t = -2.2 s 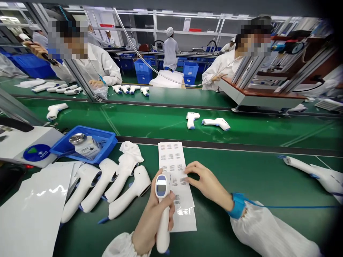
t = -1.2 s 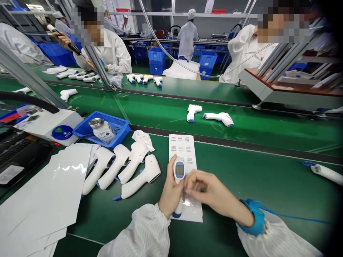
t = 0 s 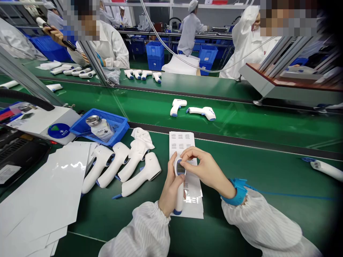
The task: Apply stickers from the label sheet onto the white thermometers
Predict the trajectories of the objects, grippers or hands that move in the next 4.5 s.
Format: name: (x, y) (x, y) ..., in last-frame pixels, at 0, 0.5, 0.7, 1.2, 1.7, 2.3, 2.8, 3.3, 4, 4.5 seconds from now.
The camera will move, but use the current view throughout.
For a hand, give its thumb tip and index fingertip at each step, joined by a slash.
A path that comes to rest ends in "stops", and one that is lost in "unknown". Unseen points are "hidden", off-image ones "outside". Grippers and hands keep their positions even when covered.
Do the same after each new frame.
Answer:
white infrared thermometer: (180, 184) (180, 184) (180, 184) (181, 179) (214, 97) stops
white infrared thermometer: (203, 112) (203, 112) (203, 112) (203, 112) (203, 112) (174, 177) (179, 180) stops
right hand: (183, 162)/(184, 165) (181, 161)/(181, 158) (178, 164)/(176, 160) (179, 181)/(177, 159) (192, 112)/(196, 109) (184, 161)/(173, 147) (191, 153)/(189, 153) (191, 180)/(192, 182) (183, 160)/(183, 162) (183, 160)/(183, 162)

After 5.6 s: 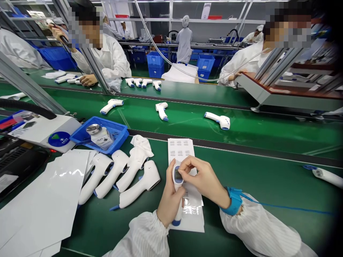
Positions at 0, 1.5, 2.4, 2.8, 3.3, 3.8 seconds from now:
left hand: (183, 187)/(174, 160) (180, 179)/(175, 161) (179, 178)/(175, 161) (179, 178)/(175, 161) (180, 178)/(175, 161) (175, 168)/(177, 162)
right hand: (182, 170)/(182, 173) (182, 168)/(181, 170) (181, 169)/(184, 171) (180, 173)/(181, 168) (180, 168)/(182, 165) (178, 161)/(179, 167)

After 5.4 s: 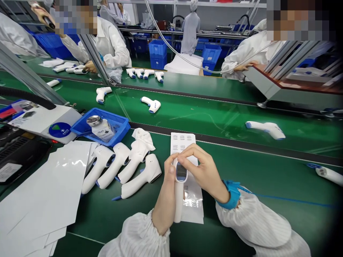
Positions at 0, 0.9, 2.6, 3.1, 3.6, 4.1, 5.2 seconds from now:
white infrared thermometer: (180, 188) (122, 141) (133, 90) (156, 93) stops
white infrared thermometer: (152, 104) (152, 104) hidden (163, 165) (171, 169) (174, 175) (180, 176)
white infrared thermometer: (268, 129) (268, 129) (268, 129) (219, 116) (250, 171) (264, 175) (264, 175)
left hand: (172, 163)/(180, 154) (156, 143)/(152, 132) unknown
right hand: (179, 160)/(180, 162) (161, 175)/(160, 151) (145, 96)/(145, 90) (208, 120)/(217, 106) (264, 161)/(252, 152) (188, 155)/(184, 157) (184, 167)/(186, 169)

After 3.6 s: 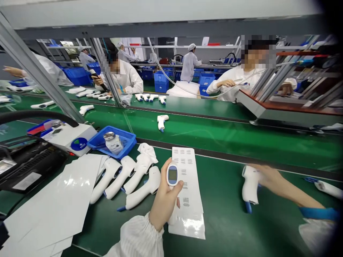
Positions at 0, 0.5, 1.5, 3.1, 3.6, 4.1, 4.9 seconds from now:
white infrared thermometer: (173, 182) (176, 189) (180, 188) (180, 190) (181, 185) (179, 181) (175, 174)
left hand: (182, 178)/(169, 159) (184, 180)/(172, 164) (188, 181)/(179, 163) (182, 179)/(178, 164) (185, 181)/(179, 166) unknown
right hand: (262, 176)/(250, 166) (188, 168)/(185, 170) (184, 176)/(185, 178) (183, 170)/(183, 172) (182, 171)/(182, 173) unknown

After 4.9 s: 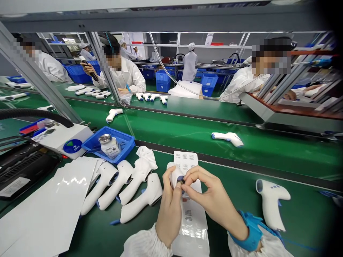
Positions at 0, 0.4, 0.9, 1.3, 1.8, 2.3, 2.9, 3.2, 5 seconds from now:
white infrared thermometer: (177, 187) (182, 206) (184, 203) (174, 183) (129, 117) stops
white infrared thermometer: (229, 138) (229, 138) (229, 138) (229, 138) (200, 132) (178, 196) (179, 202) (179, 200) hidden
left hand: (175, 179)/(175, 167) (180, 178)/(180, 170) (190, 211)/(179, 169) (184, 192)/(162, 159) (175, 187)/(175, 175) (184, 180)/(175, 162) (186, 188)/(175, 167) (187, 188)/(177, 168) unknown
right hand: (184, 185)/(187, 190) (188, 178)/(190, 174) (181, 184)/(179, 177) (175, 190)/(170, 172) (196, 129)/(200, 125) (191, 172)/(186, 154) (189, 189)/(186, 191) (191, 204)/(191, 207) (191, 230)/(189, 233)

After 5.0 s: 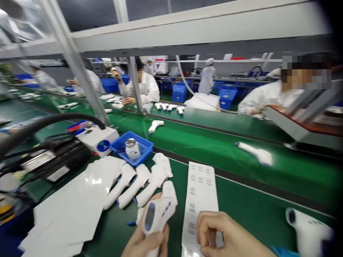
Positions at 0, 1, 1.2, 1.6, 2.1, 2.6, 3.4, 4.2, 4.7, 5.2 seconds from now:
white infrared thermometer: hidden (201, 205) (201, 205) (201, 208) (201, 209) (200, 209) (227, 157) (222, 143) stops
white infrared thermometer: (256, 153) (256, 153) (256, 153) (256, 153) (256, 153) (256, 153) (256, 153) (196, 196) (198, 216) (195, 214)
right hand: (208, 249)/(207, 251) (203, 189)/(203, 192) (203, 188)/(204, 191) (203, 189)/(204, 192) (203, 189)/(203, 190) (199, 189)/(197, 187) (225, 168)/(228, 162) (201, 177)/(192, 160) (211, 229)/(204, 227) (206, 226)/(201, 229)

